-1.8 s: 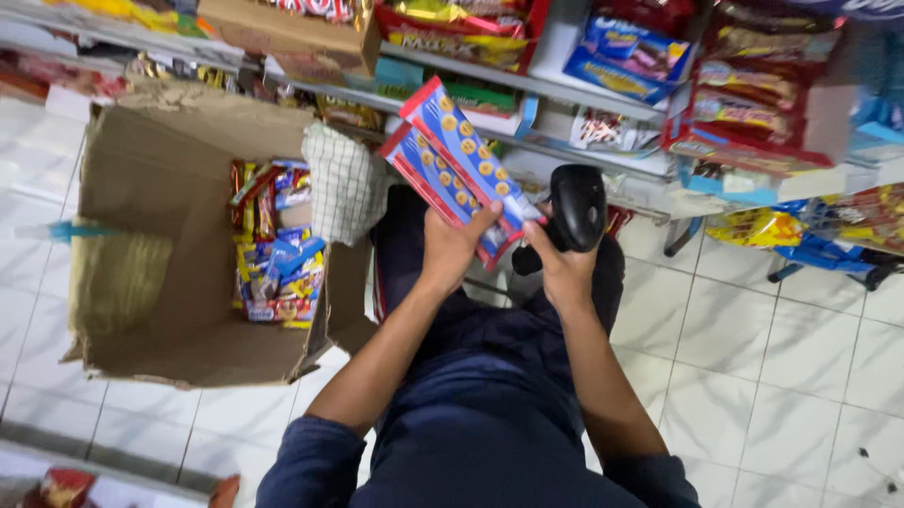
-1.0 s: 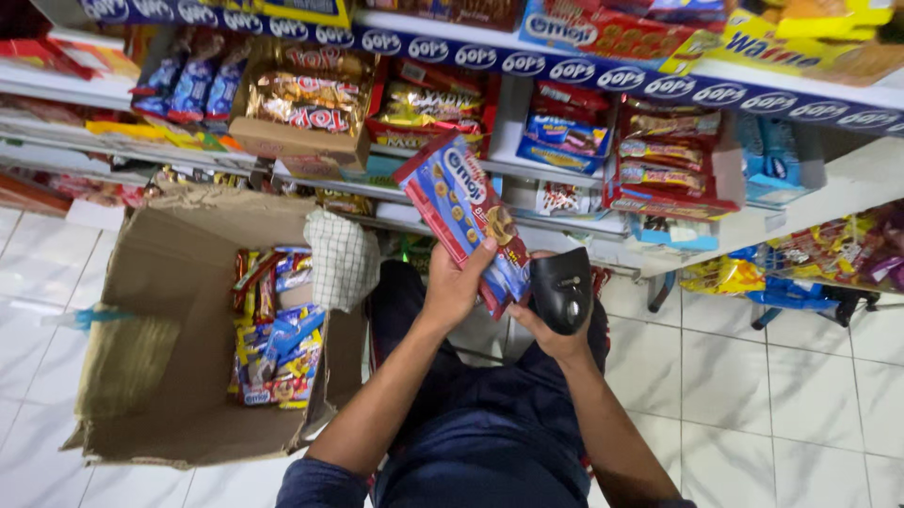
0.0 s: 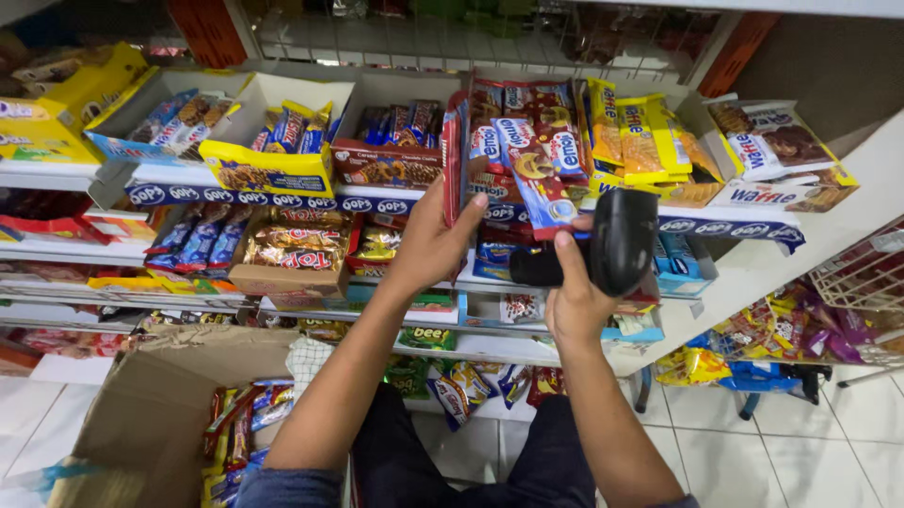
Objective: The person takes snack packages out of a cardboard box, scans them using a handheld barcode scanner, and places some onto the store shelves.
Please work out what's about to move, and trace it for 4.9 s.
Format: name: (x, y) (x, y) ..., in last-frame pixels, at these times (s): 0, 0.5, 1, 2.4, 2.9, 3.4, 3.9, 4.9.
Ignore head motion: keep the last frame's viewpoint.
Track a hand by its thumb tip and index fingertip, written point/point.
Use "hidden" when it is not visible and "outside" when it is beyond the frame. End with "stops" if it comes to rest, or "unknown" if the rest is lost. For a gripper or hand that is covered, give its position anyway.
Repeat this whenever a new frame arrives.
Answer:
black handheld barcode scanner: (621, 240) (566, 208) (537, 242) (543, 200) (363, 333) (188, 468) outside (234, 496)
red and blue Emoji biscuit pack: (538, 176) (551, 120) (551, 120) (551, 120) hidden hidden hidden hidden
red and blue Emoji biscuit pack: (453, 158) (441, 147) (503, 130) (476, 126) hidden hidden hidden hidden
left hand: (482, 198)/(480, 162) (471, 188)/(473, 156) (484, 186)/(488, 154) (474, 196)/(466, 176) (314, 378)/(307, 359) outside outside (258, 488)/(247, 491)
right hand: (560, 237)/(600, 216) (516, 209)/(541, 183) (493, 252)/(511, 224) (501, 209)/(506, 202) (334, 359)/(334, 335) (187, 504)/(191, 474) (273, 482)/(260, 496) (251, 479)/(240, 482)

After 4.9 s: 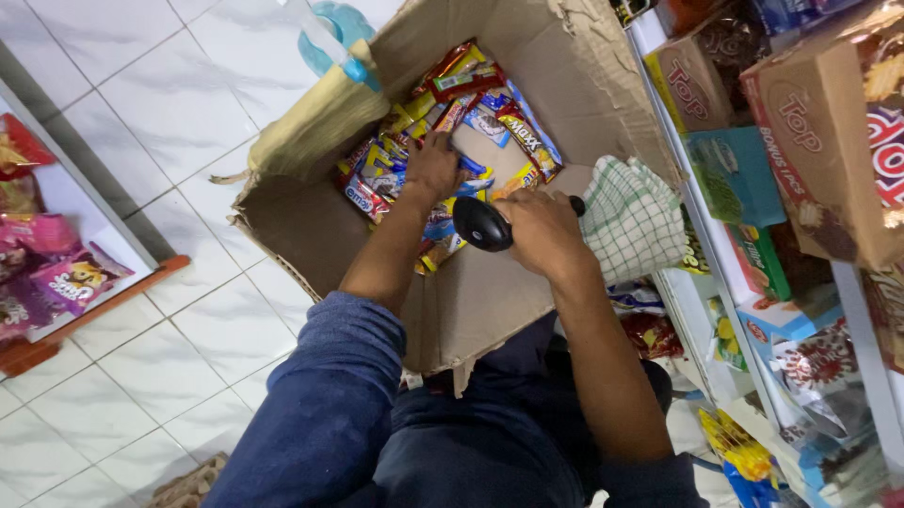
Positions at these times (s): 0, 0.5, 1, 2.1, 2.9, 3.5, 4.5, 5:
black handheld barcode scanner: (483, 223) (482, 219) (478, 211) (482, 206) (637, 282) (663, 345) (607, 380) (635, 366)
red Beng-Beng snack bar: hidden hidden hidden hidden (561, 217) (602, 299) (572, 269) (558, 262)
red Beng-Beng snack bar: hidden hidden hidden hidden (590, 312) outside outside outside
white checkered cloth: (631, 219) (631, 219) (631, 219) (631, 219) (631, 219) (596, 287) (580, 290) (563, 299)
left hand: (464, 176)/(453, 162) (455, 153)/(460, 131) (467, 99)/(473, 76) (498, 169)/(500, 148) (520, 238)/(525, 228) (565, 343)/(570, 307) (572, 326)/(569, 297) (553, 306)/(565, 286)
right hand: (508, 232)/(497, 219) (512, 225)/(492, 203) (507, 223)/(491, 201) (503, 223)/(494, 196) (585, 277)/(621, 278) (591, 334)/(644, 312) (559, 366)/(599, 360) (576, 357)/(618, 330)

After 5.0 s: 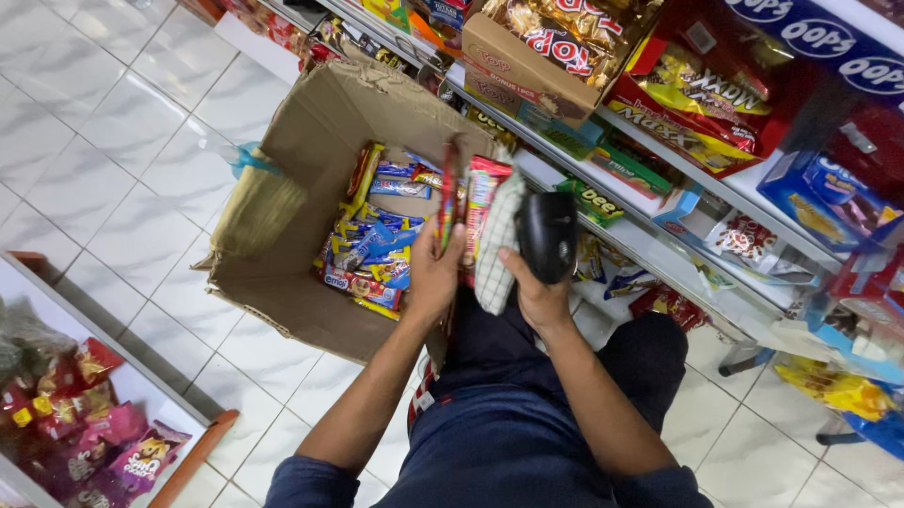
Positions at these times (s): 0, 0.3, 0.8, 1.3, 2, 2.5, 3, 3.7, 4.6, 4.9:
black handheld barcode scanner: (547, 236) (528, 232) (516, 239) (538, 202) (559, 225) (612, 244) (642, 264) (680, 271) (730, 284) (705, 277)
red Beng-Beng snack bar: (449, 198) (421, 193) (449, 208) (395, 192) (470, 209) (518, 225) (553, 253) (585, 225) (583, 227) (573, 226)
red Beng-Beng snack bar: (482, 200) (482, 200) (482, 200) (482, 200) (487, 221) (591, 270) (663, 287) (728, 281) (714, 280) (684, 280)
white checkered cloth: (499, 243) (483, 244) (480, 240) (474, 222) (482, 216) stops
left hand: (465, 229)/(469, 214) (441, 220)/(443, 209) (461, 238)/(458, 206) (412, 229)/(401, 200) (476, 244)/(474, 209) (514, 263)/(518, 246) (574, 272)/(566, 231) (558, 239)/(580, 230) (602, 260)/(605, 245) (603, 266)/(604, 248)
right hand: (502, 253)/(521, 221) (489, 257)/(502, 229) (479, 252)/(498, 233) (491, 230)/(504, 200) (518, 240)/(531, 218) (560, 253)/(577, 243) (597, 274)/(611, 247) (632, 275)/(650, 259) (678, 287)/(693, 270) (650, 275)/(678, 263)

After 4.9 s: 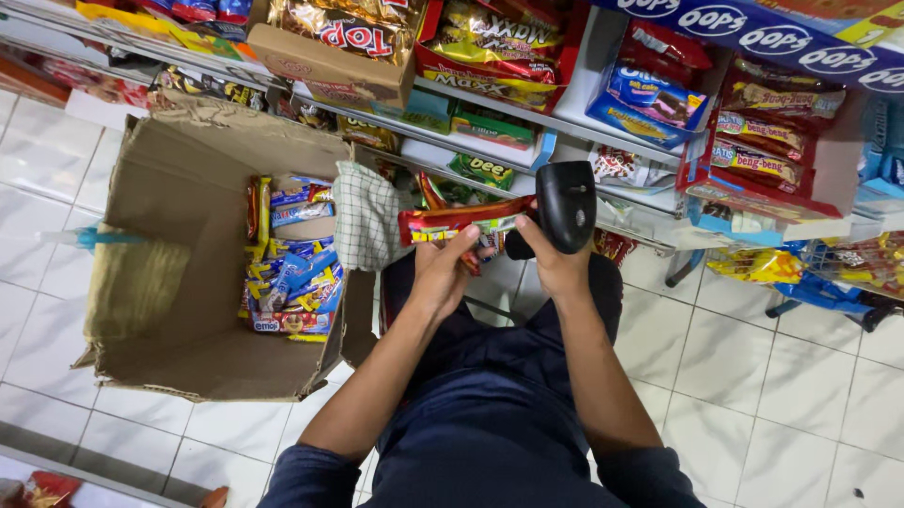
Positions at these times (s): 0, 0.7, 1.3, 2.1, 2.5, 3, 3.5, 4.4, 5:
black handheld barcode scanner: (566, 206) (554, 224) (579, 219) (563, 210) (519, 241) (541, 208) (577, 202) (689, 250) (705, 268)
red Beng-Beng snack bar: (435, 200) (422, 194) (451, 217) (442, 189) (442, 189) (465, 226) (429, 195) (596, 131) (622, 161)
red Beng-Beng snack bar: (466, 220) (458, 214) (496, 185) (446, 205) (440, 206) (497, 244) (519, 207) (636, 184) (656, 211)
left hand: (473, 227)/(472, 210) (465, 218)/(459, 202) (446, 216)/(469, 209) (456, 211)/(457, 189) (452, 210)/(452, 189) (500, 231)/(505, 193) (463, 220)/(468, 180) (641, 211)/(637, 183) (646, 218)/(651, 203)
right hand: (521, 221)/(541, 201) (519, 242)/(529, 222) (533, 222)/(560, 208) (521, 220)/(529, 212) (491, 265)/(494, 252) (511, 238)/(526, 194) (526, 232)/(551, 187) (625, 248)/(648, 230) (649, 265)/(674, 250)

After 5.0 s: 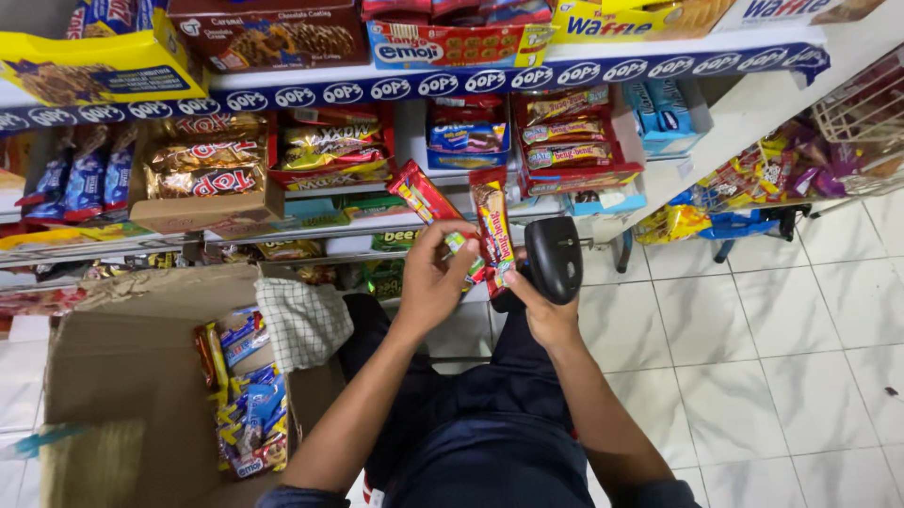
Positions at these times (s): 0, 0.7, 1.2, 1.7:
black handheld barcode scanner: (552, 260) (583, 270) (634, 248) (604, 202)
red Beng-Beng snack bar: (432, 209) (455, 224) (478, 212) (478, 185)
red Beng-Beng snack bar: (494, 230) (516, 256) (551, 226) (542, 190)
left hand: (475, 243)/(473, 230) (487, 244)/(476, 220) (509, 215)/(507, 208) (504, 201)/(484, 180)
right hand: (509, 277)/(522, 255) (549, 295)/(560, 262) (587, 251)/(609, 237) (582, 216)/(605, 187)

